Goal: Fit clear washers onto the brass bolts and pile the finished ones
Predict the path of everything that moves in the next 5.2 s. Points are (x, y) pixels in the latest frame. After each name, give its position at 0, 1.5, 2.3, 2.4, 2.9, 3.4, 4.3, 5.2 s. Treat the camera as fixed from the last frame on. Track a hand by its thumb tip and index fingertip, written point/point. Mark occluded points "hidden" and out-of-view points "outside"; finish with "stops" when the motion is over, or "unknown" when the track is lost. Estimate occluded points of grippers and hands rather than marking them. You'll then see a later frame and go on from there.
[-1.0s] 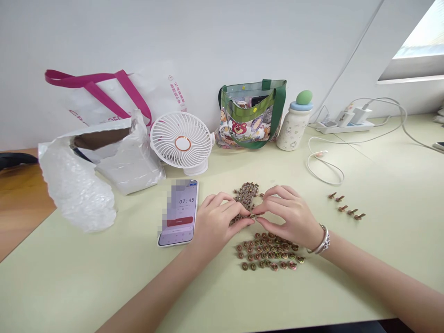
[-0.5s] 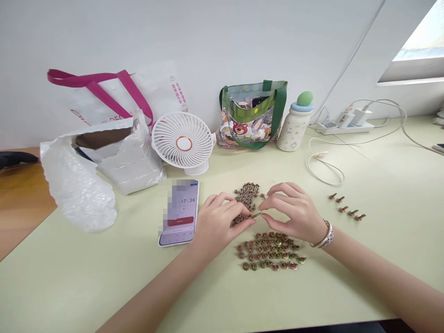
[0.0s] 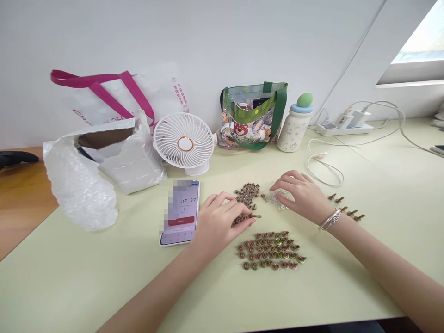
brass bolt: (255, 216) (253, 235) stops
brass bolt: hidden hidden (255, 208) (256, 209) (255, 216) stops
left hand: (253, 218)/(248, 217) (245, 213)/(247, 219) (247, 215)/(248, 220) (248, 217)/(249, 220) (252, 218)/(250, 215) (253, 218)/(246, 219) (255, 220)/(248, 217) (251, 218)/(247, 218)
right hand: (277, 195)/(273, 194) (256, 233)/(257, 236) (261, 207)/(259, 209) (262, 208)/(260, 210) (263, 217)/(259, 218) (258, 219)/(255, 219) (262, 218)/(260, 218) (260, 218)/(260, 217)

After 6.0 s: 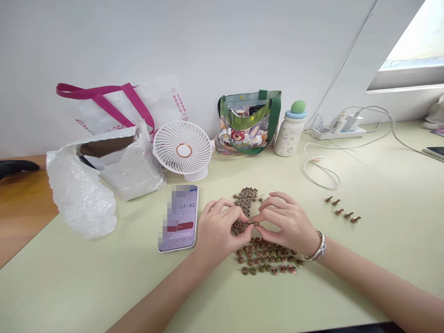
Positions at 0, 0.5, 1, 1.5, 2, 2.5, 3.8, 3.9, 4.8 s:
brass bolt: (253, 223) (253, 226) (253, 226) (252, 221) (251, 219) (252, 218) (246, 241) hidden hidden
left hand: (246, 223)/(244, 225) (246, 226)/(244, 228) (247, 226)/(245, 229) (244, 221)/(242, 223) (244, 218)/(243, 220) (248, 220)/(244, 221) (240, 215)/(240, 222) (241, 215)/(240, 221) (247, 217)/(248, 214)
right hand: (258, 224)/(257, 223) (259, 226)/(259, 227) (260, 226)/(260, 228) (261, 221)/(259, 221) (272, 201)/(268, 198) (260, 218)/(259, 218) (251, 234)/(252, 239) (255, 224)/(251, 227) (258, 212)/(259, 215)

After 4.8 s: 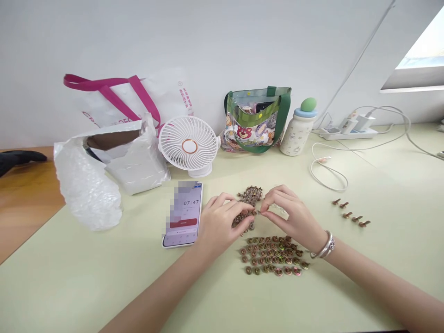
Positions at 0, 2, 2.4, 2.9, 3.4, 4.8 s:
brass bolt: (256, 213) (261, 217) (257, 218) (255, 220) (254, 223) (255, 218)
right hand: (264, 212)/(264, 214) (269, 215)/(266, 221) (267, 217)/(264, 221) (257, 223)/(258, 222) (259, 223)/(259, 224) (261, 221)/(260, 218)

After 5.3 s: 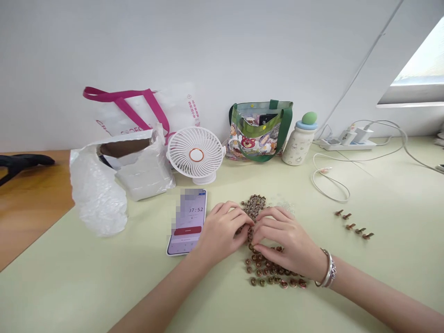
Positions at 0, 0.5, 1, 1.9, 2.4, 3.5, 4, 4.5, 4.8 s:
brass bolt: hidden hidden (254, 233) (256, 224) (258, 225) (258, 226) (256, 227) (258, 226) (269, 230)
right hand: (256, 244)/(256, 247) (252, 243)/(253, 250) (259, 232)/(258, 235) (260, 227)/(259, 227) (262, 229)/(262, 226) (266, 225)/(265, 224) (272, 214)/(269, 211) (266, 225)/(264, 227) (280, 227)/(279, 231)

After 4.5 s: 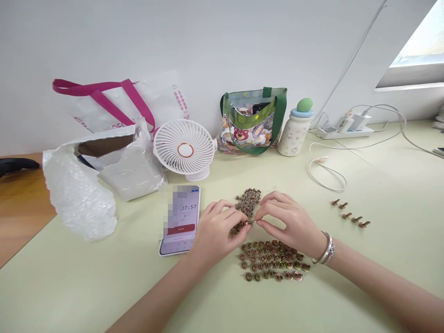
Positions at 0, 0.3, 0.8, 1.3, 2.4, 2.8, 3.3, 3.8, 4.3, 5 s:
brass bolt: (252, 222) (263, 226) (297, 244) stops
brass bolt: hidden hidden hidden (253, 212) (253, 222) (254, 222) (253, 219) (254, 220) (260, 221) (304, 253)
right hand: (260, 221)/(258, 222) (274, 222)/(273, 226) (306, 238)/(305, 246) (261, 213)/(257, 213) (257, 225)/(258, 222) (257, 225)/(258, 223) (267, 213)/(265, 211) (263, 220)/(260, 216) (267, 220)/(267, 222) (309, 252)/(307, 253)

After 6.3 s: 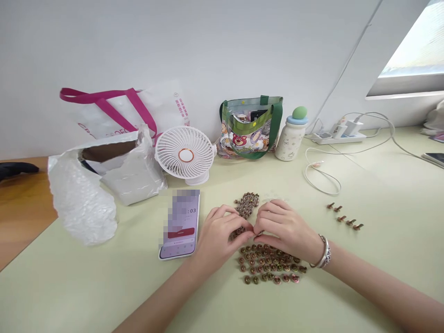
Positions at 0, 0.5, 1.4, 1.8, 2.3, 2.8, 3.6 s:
brass bolt: (255, 235) (257, 239) (253, 227) (252, 224) (252, 223) (265, 234) hidden
left hand: (252, 234)/(251, 233) (256, 241)/(251, 237) (249, 228)/(245, 228) (245, 226)/(243, 227) (248, 226)/(245, 227) (247, 229)/(248, 230) (244, 227)/(246, 227)
right hand: (253, 236)/(259, 236) (256, 235)/(258, 240) (258, 227)/(259, 227) (271, 205)/(271, 203) (259, 224)/(258, 224) (269, 230)/(268, 232) (255, 224)/(254, 226)

